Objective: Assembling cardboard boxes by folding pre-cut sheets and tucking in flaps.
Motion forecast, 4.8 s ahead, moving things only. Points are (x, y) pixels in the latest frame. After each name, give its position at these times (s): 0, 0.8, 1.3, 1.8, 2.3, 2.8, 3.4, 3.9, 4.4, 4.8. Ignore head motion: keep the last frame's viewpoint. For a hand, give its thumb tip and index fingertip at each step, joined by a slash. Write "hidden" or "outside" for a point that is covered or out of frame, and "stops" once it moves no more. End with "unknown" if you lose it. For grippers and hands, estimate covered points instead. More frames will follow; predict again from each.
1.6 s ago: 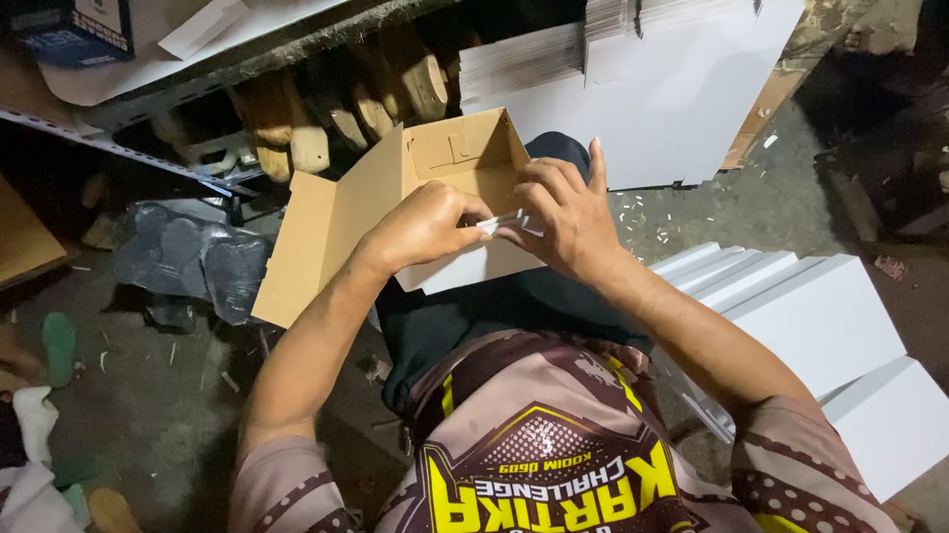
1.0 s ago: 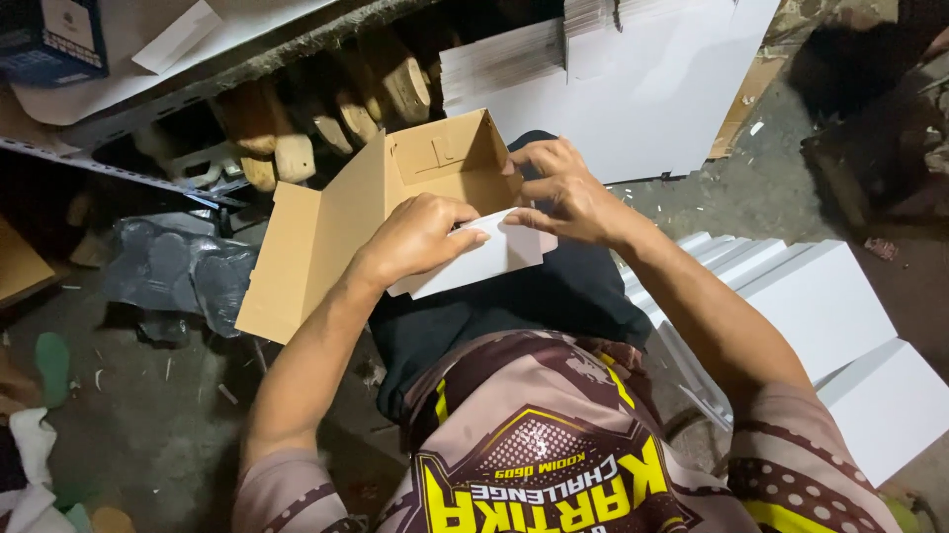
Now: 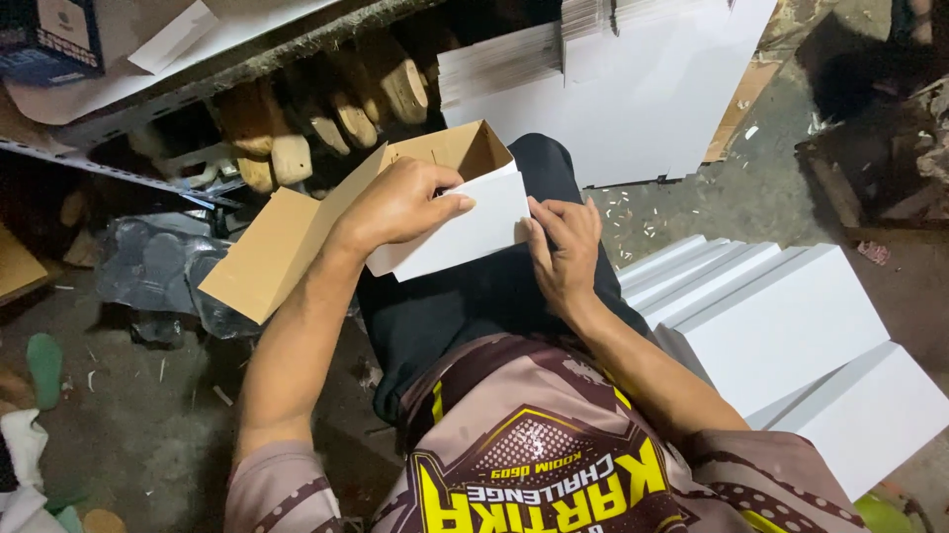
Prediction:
white and brown cardboard shoe box: (437, 200) (430, 201) (427, 201) (418, 202) (397, 210) (401, 209) (412, 218) (418, 229) (426, 230) (430, 233)
left hand: (464, 206)/(467, 203) (466, 208)/(469, 207) (462, 208)/(467, 204) (468, 216)/(469, 206) (432, 319)/(389, 293) (428, 288)/(378, 260) (428, 306)/(389, 273) (430, 321)/(391, 288) (420, 331)/(399, 319) (418, 327)/(403, 316)
right hand: (527, 221)/(528, 198) (514, 196)/(521, 141) (518, 207)/(526, 170) (499, 212)/(489, 161) (465, 204)/(476, 219) (409, 223)/(446, 216) (421, 237)/(444, 236) (422, 248)/(434, 247) (587, 299)/(612, 266) (570, 285)/(568, 263)

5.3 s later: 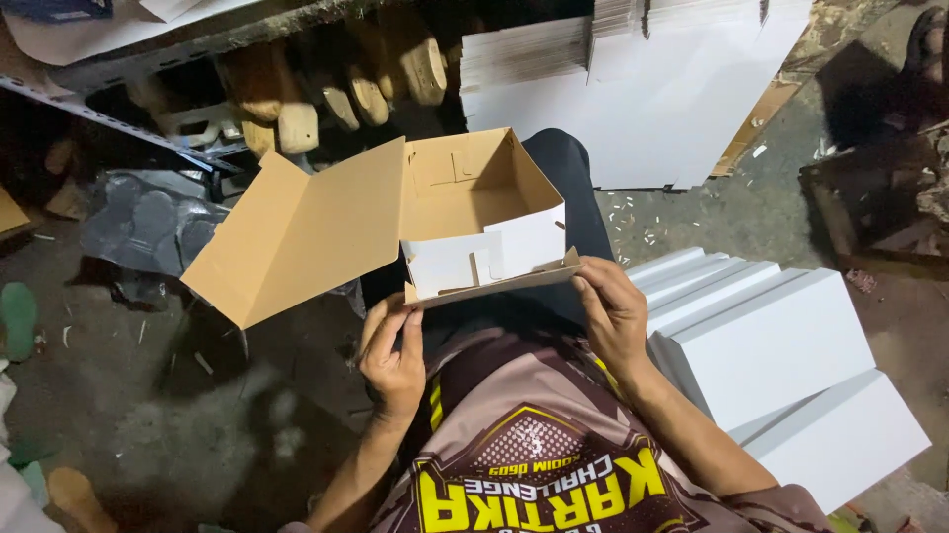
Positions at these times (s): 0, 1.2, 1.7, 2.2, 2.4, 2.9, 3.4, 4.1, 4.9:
left hand: (416, 309)/(415, 300) (403, 292)/(392, 273) (405, 283)/(398, 268) (402, 279)/(396, 265) (404, 286)/(397, 278) (408, 284)/(404, 275) (406, 262)/(401, 254) (527, 186)/(526, 177) (534, 192)/(540, 202)
right hand: (579, 278)/(570, 261) (569, 265)/(562, 249) (573, 262)/(567, 231) (558, 254)/(564, 227) (562, 258)/(569, 230) (564, 257)/(562, 226) (551, 222)/(549, 209) (558, 226)/(554, 201) (560, 223)/(551, 215)

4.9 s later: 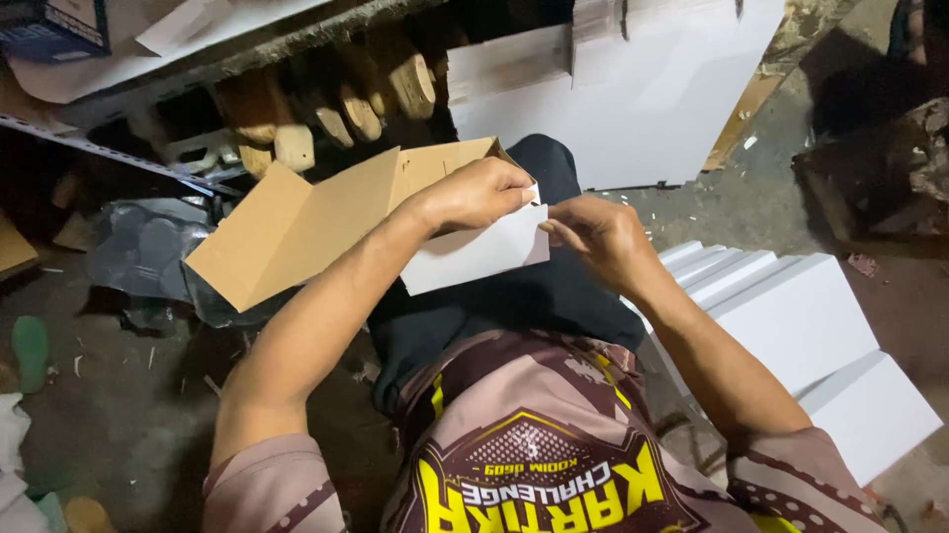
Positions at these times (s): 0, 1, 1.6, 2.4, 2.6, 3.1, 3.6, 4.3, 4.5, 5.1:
left hand: (522, 194)/(530, 204) (530, 232)/(538, 232) (517, 209)/(521, 227) (539, 217)/(529, 220) (535, 233)/(528, 218) (397, 284)/(401, 282) (410, 286)/(403, 273) (414, 294)/(404, 281) (413, 291)/(407, 281) (409, 276)/(405, 264)
right hand: (549, 222)/(539, 216) (547, 245)/(541, 225) (545, 239)/(536, 221) (547, 222)/(549, 219) (550, 229)/(548, 174) (562, 232)/(530, 208) (459, 230)/(457, 200) (413, 260)/(427, 249) (420, 262)/(423, 252) (407, 246)/(401, 251)

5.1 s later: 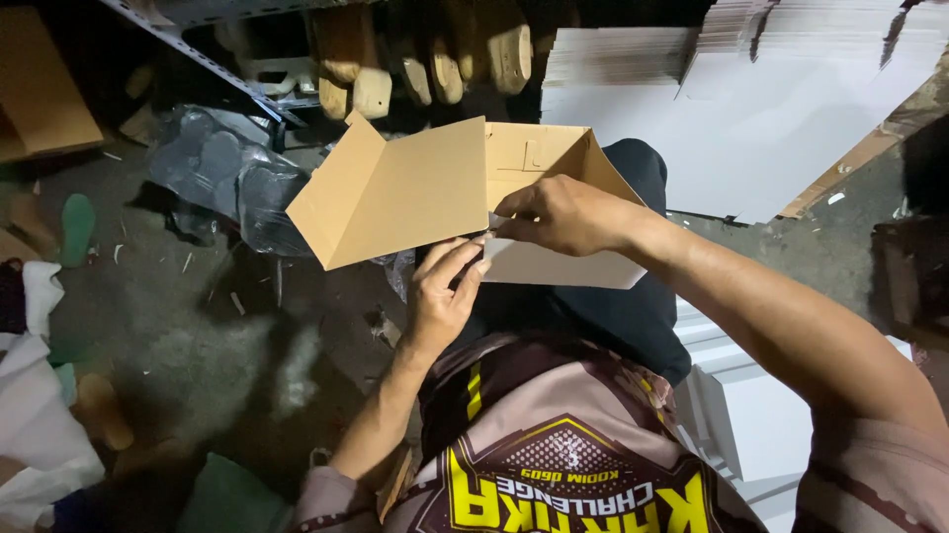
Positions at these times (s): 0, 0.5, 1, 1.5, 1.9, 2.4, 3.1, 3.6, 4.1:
white and brown cardboard shoe box: (522, 203) (521, 204) (524, 203) (539, 205) (531, 200) (530, 201) (537, 200) (542, 200) (547, 200)
left hand: (486, 259)/(485, 246) (478, 250)/(477, 238) (473, 258)/(473, 250) (584, 254)/(580, 181) (611, 247)/(624, 200) (603, 212)/(607, 219) (599, 210)/(600, 222) (598, 213)/(600, 222) (598, 220)/(599, 230)
right hand: (494, 229)/(483, 232) (498, 231)/(492, 220) (502, 243)/(497, 227) (549, 189)/(515, 157) (647, 273)/(651, 247) (616, 282)/(637, 248) (610, 283)/(622, 250) (609, 290)/(622, 254) (624, 273)/(641, 229)

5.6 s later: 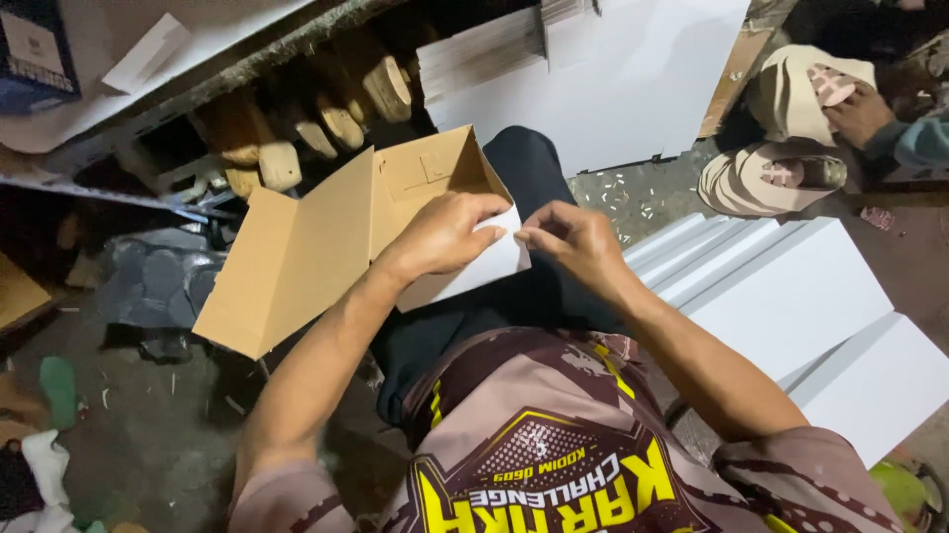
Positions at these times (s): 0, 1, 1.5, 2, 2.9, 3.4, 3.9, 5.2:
white and brown cardboard shoe box: (415, 219) (410, 215) (412, 214) (407, 213) (418, 204) (418, 203) (455, 190) (455, 197)
left hand: (502, 231)/(514, 218) (498, 225)/(507, 201) (499, 230)/(505, 210) (484, 253)/(489, 233) (439, 323)/(451, 322) (402, 300)/(366, 276) (363, 253)/(340, 221) (351, 246)/(336, 212)
right hand: (523, 235)/(525, 227) (520, 245)/(520, 241) (527, 232)/(530, 223) (467, 153)/(496, 158) (510, 88)/(516, 48) (519, 101)/(526, 115) (582, 212)/(578, 192) (427, 316)/(427, 311)

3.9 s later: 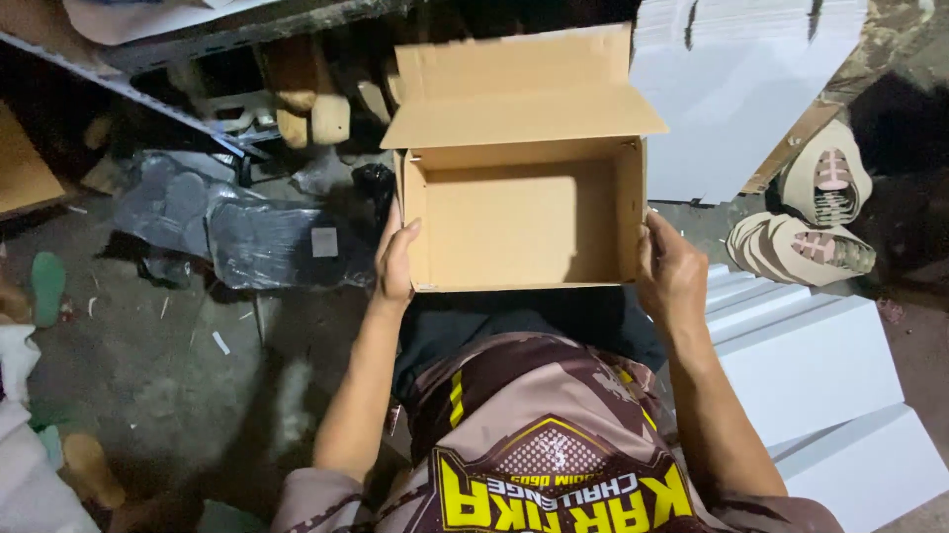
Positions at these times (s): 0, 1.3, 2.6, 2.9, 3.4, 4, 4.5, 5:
left hand: (415, 226)/(398, 189) (410, 216)/(401, 179) (417, 217)/(399, 181) (426, 225)/(400, 166) (426, 220)/(398, 167) (438, 223)/(414, 164) stops
right hand: (642, 236)/(642, 216) (467, 301)/(466, 296) (439, 306)/(432, 303) (461, 250)/(454, 236) (666, 134)/(614, 101) (640, 142)/(624, 112) (442, 195)/(439, 184) (443, 187)/(441, 177)

